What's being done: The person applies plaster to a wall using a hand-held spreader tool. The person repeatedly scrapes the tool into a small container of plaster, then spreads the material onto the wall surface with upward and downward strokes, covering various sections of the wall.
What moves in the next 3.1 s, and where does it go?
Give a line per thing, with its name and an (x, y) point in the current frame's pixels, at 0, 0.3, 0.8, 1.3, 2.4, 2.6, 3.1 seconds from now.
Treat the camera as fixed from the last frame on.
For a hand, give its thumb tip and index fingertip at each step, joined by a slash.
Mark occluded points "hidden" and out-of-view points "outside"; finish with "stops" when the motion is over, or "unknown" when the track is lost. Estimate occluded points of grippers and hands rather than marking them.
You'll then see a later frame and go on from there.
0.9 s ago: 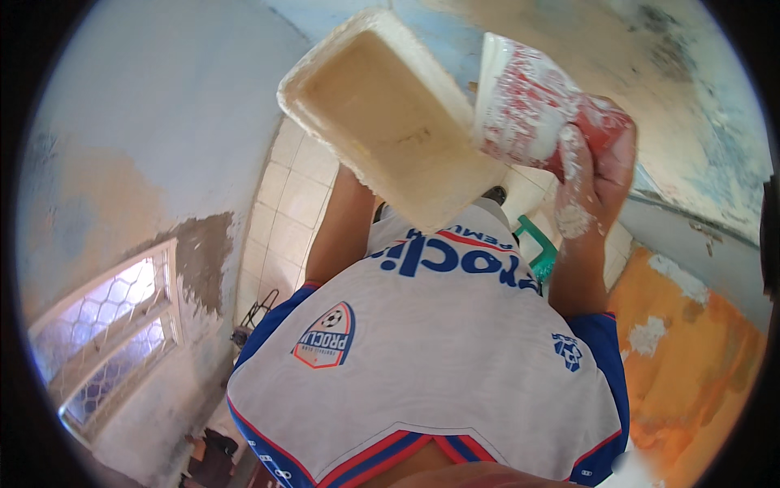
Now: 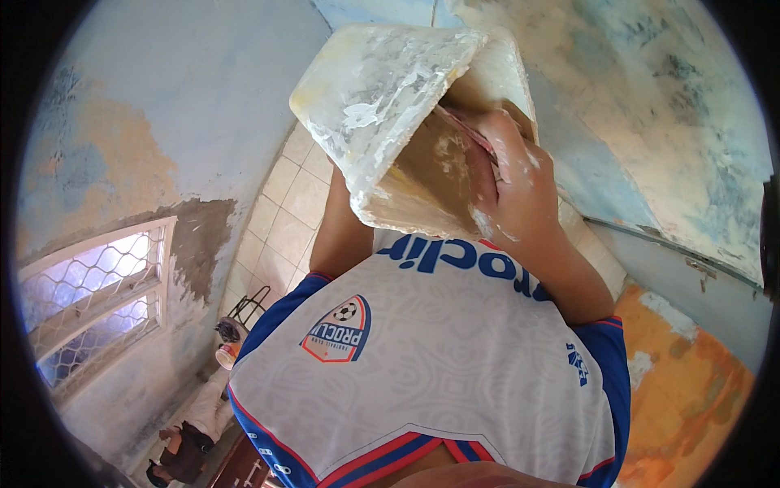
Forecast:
rectangular plastic plaster tub: hidden hidden hidden hidden (465, 122) (506, 123) (586, 164)
red plaster spreader: (473, 140) (474, 153) (460, 147) (457, 146) (570, 130) (618, 150) (681, 193)
right hand: (473, 150)/(468, 126) (475, 160)/(466, 125) (467, 164)/(469, 135) (452, 161)/(458, 132) (584, 159)/(594, 134) (631, 179)/(635, 154) (681, 211)/(689, 204)

